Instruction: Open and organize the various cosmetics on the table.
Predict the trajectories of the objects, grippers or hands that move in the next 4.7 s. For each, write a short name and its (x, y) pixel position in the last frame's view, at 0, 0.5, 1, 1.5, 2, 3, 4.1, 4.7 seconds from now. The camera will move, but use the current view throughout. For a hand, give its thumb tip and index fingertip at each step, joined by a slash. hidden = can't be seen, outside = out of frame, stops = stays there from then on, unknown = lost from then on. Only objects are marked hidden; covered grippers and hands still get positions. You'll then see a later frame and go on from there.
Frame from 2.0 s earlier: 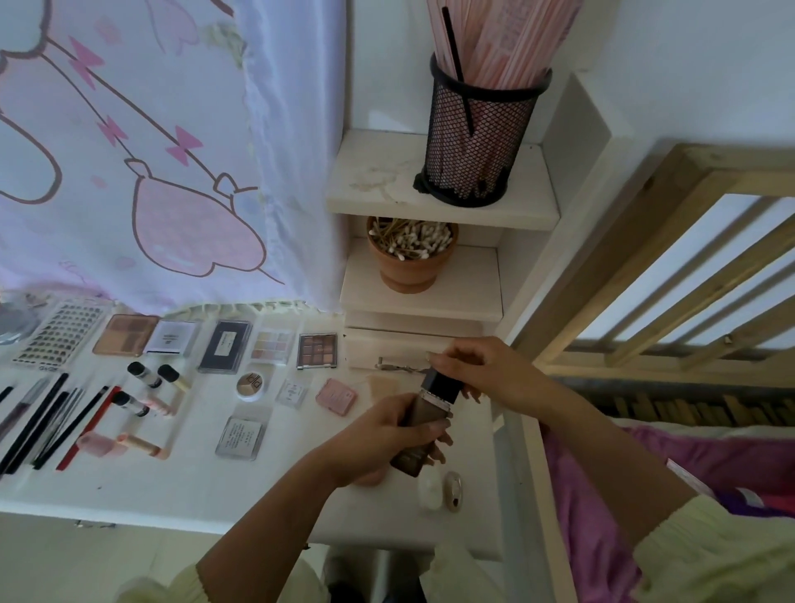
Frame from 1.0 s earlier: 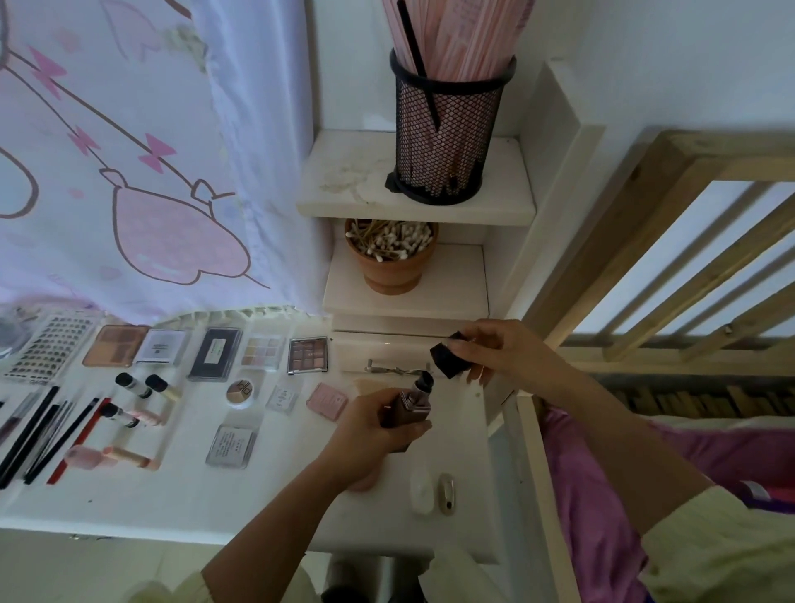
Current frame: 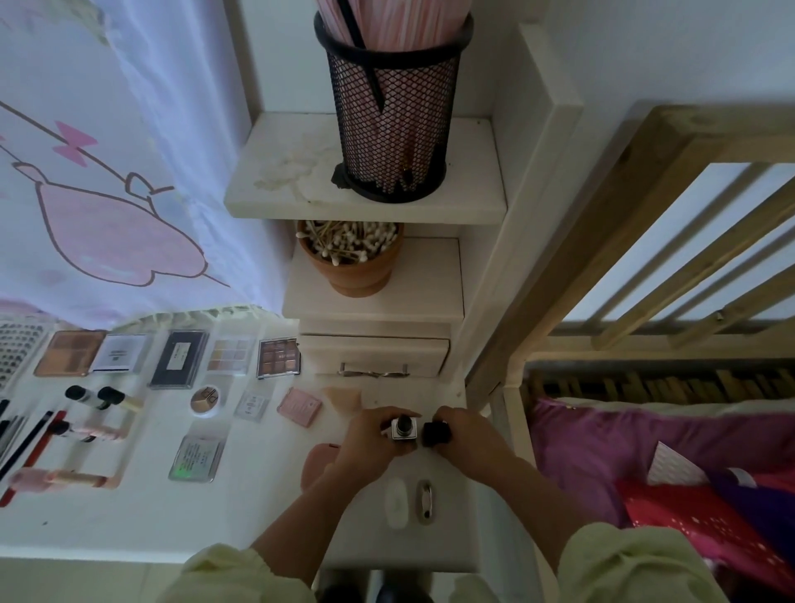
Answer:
rounded pink powder compact: (318, 465) (314, 472) (310, 477) (276, 473) (193, 454) (156, 442) (177, 442) (175, 450)
left hand: (415, 447)/(418, 416) (368, 454)/(372, 423) (297, 480)/(303, 464) (267, 458)/(278, 482) (208, 432)/(248, 445) (172, 394)/(248, 431) (203, 396)/(254, 425) (203, 402)/(257, 436)
right hand: (435, 436)/(439, 426) (440, 431)/(448, 398) (326, 484)/(331, 444) (268, 508)/(309, 450) (206, 487)/(240, 409) (167, 469)/(204, 404) (194, 471)/(202, 419) (212, 454)/(199, 404)

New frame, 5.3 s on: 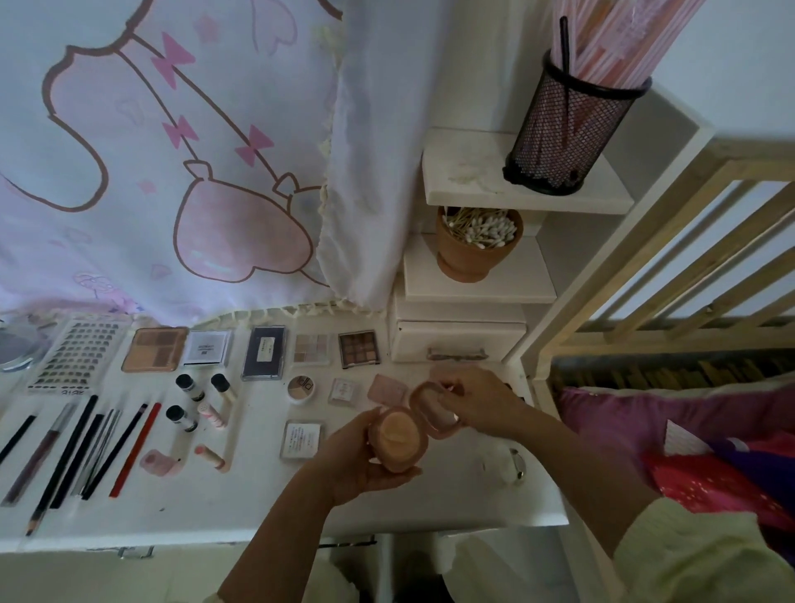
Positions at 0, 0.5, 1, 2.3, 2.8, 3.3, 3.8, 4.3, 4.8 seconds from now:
rounded pink powder compact: (410, 429) (430, 456) (436, 463) stops
peach cosmetic tube: (442, 376) (442, 376) (442, 376) hidden (437, 378) (428, 383) (425, 377) (421, 369) (420, 372)
small peach tube cap: hidden hidden hidden hidden hidden (438, 339) (441, 351) (435, 348) (439, 355)
left hand: (386, 412)/(403, 434) (421, 482)/(400, 427) (428, 494)/(409, 435) (423, 379)/(436, 396) (428, 370)/(436, 381) (427, 381)/(433, 377) (448, 390)/(428, 361) (424, 381)/(428, 376) (425, 383)/(427, 370)
right hand: (439, 391)/(448, 404) (461, 440)/(461, 435) (464, 437)/(463, 431) (447, 377)/(437, 379) (443, 418)/(443, 395) (434, 331)/(430, 337) (435, 344)/(433, 350) (435, 345)/(430, 342) (437, 345)/(431, 348)

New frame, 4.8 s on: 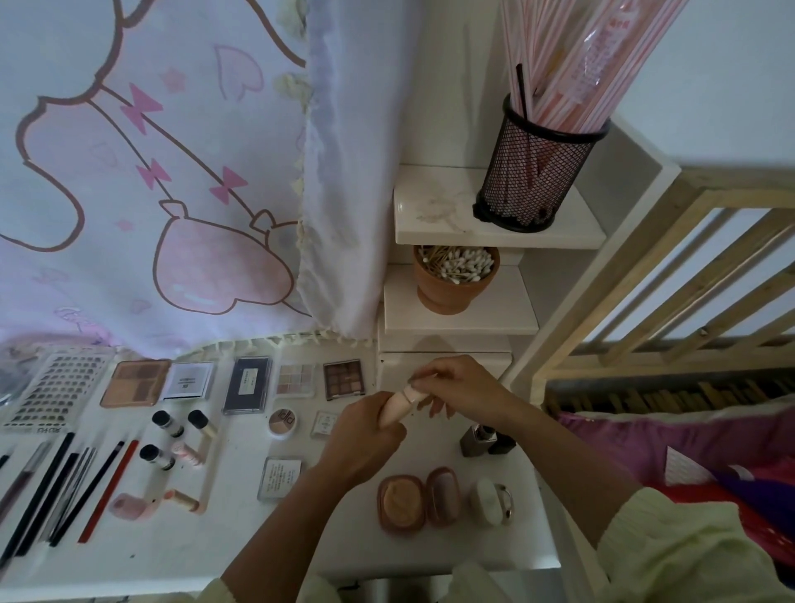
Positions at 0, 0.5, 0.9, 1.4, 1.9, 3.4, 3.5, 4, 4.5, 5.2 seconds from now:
peach cosmetic tube: (395, 409) (387, 416) (402, 422) (418, 412) (420, 415) hidden hidden hidden hidden (401, 437)
small peach tube cap: (415, 390) (430, 383) (434, 403) hidden hidden (440, 429) stops
square pink blush compact: (368, 420) (368, 420) (368, 420) (368, 420) (368, 420) hidden hidden (355, 441) (357, 446) (361, 410)
left hand: (402, 419)/(404, 406) (395, 429)/(400, 420) (414, 441)/(405, 431) (417, 436)/(406, 412) (420, 427)/(410, 410) (347, 454)/(351, 451) (343, 455)/(348, 449) (343, 457)/(346, 448) (338, 459)/(352, 458) (358, 421)/(365, 433)
right hand: (413, 380)/(408, 383) (428, 388)/(428, 374) (438, 411)/(448, 412) (435, 404)/(434, 404) (440, 410)/(436, 413) (395, 469)/(385, 435) (380, 461)/(376, 432) (354, 433)/(363, 422) (351, 446)/(361, 437) (360, 388)/(367, 414)

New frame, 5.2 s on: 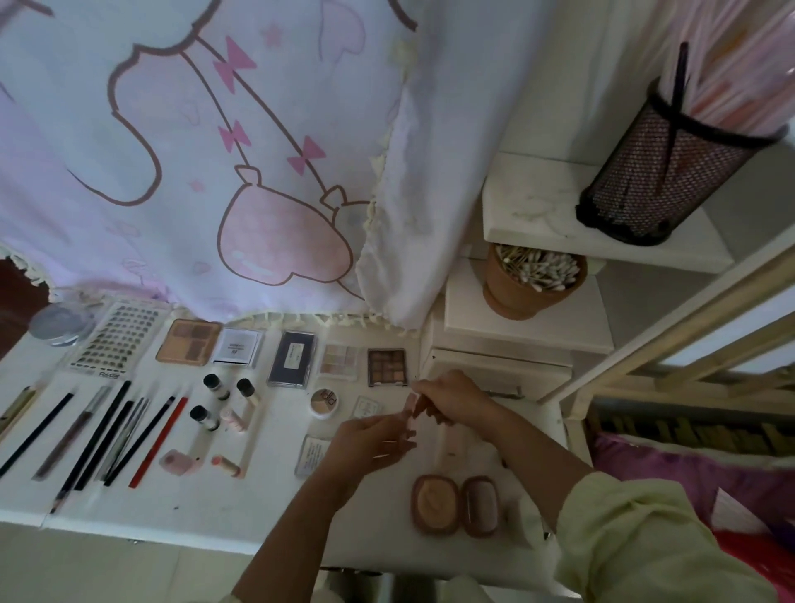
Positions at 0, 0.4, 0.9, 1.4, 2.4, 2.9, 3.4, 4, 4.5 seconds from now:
left hand: (407, 417)/(411, 429) (398, 394)/(426, 407) (401, 381)/(419, 382) (409, 386)/(425, 388) (406, 391)/(427, 398) (404, 394)/(426, 399) (405, 396)/(426, 415) (393, 405)/(408, 420) (400, 424)/(411, 439)
right hand: (411, 383)/(414, 409) (425, 381)/(419, 383) (414, 393)/(411, 389) (403, 403)/(404, 404) (403, 400)/(401, 398) (406, 404)/(402, 400) (425, 388)/(419, 383) (451, 395)/(447, 397) (450, 410)/(441, 411)

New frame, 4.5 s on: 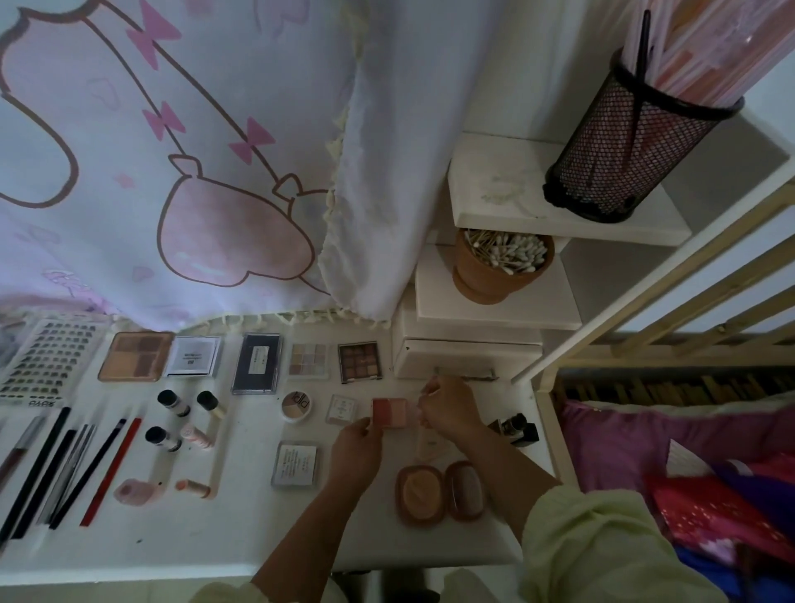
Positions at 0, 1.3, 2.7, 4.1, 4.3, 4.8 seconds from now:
small clear square eyeshadow case: (342, 409) (338, 408) (356, 425) (372, 442) (370, 443) (361, 447)
left hand: (377, 421)/(390, 434) (324, 441)/(338, 420) (341, 410)/(361, 402) (362, 423)/(384, 421) (362, 423)/(388, 434) (337, 429)/(356, 444)
right hand: (426, 401)/(418, 403) (340, 423)/(354, 400) (354, 435)/(356, 422) (369, 446)/(366, 435) (372, 427)/(366, 420) (387, 428)/(385, 427)

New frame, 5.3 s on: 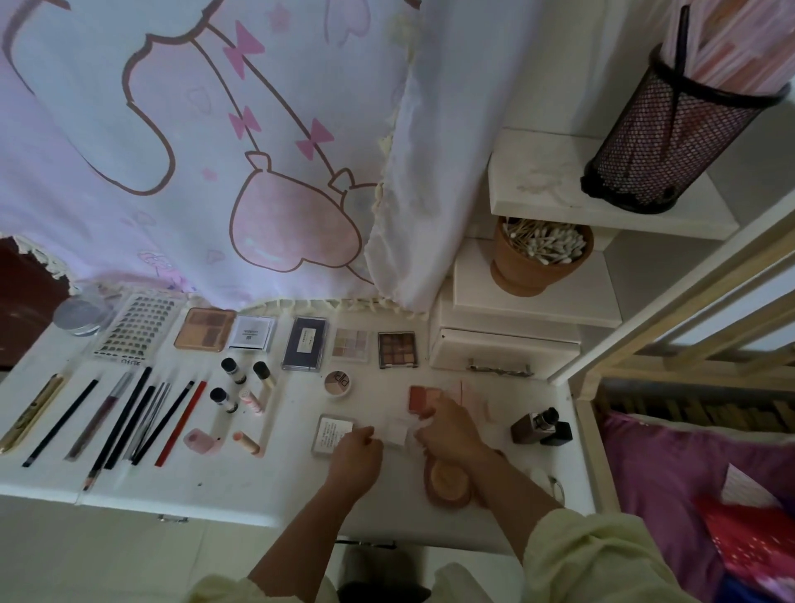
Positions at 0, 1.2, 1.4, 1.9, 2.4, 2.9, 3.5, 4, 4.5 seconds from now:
small clear square eyeshadow case: (397, 433) (394, 454) stops
clear compact with white label: (333, 435) (333, 435) (333, 435) (326, 431) (322, 437) (327, 426) (337, 405) (328, 414) (336, 404)
left hand: (376, 441)/(377, 431) (372, 448)/(377, 434) (336, 436)/(339, 422) (318, 446)/(315, 433) (317, 437)/(315, 433) (318, 404)/(335, 421) (333, 398)/(349, 387) (333, 403)/(344, 387) (329, 384)/(355, 383)
right hand: (422, 434)/(421, 416) (392, 407)/(394, 396) (366, 403)/(367, 391) (335, 450)/(345, 404) (334, 458)/(344, 392) (334, 426)/(342, 413) (342, 407)/(341, 399) (344, 411)/(337, 414) (357, 412)/(346, 396)

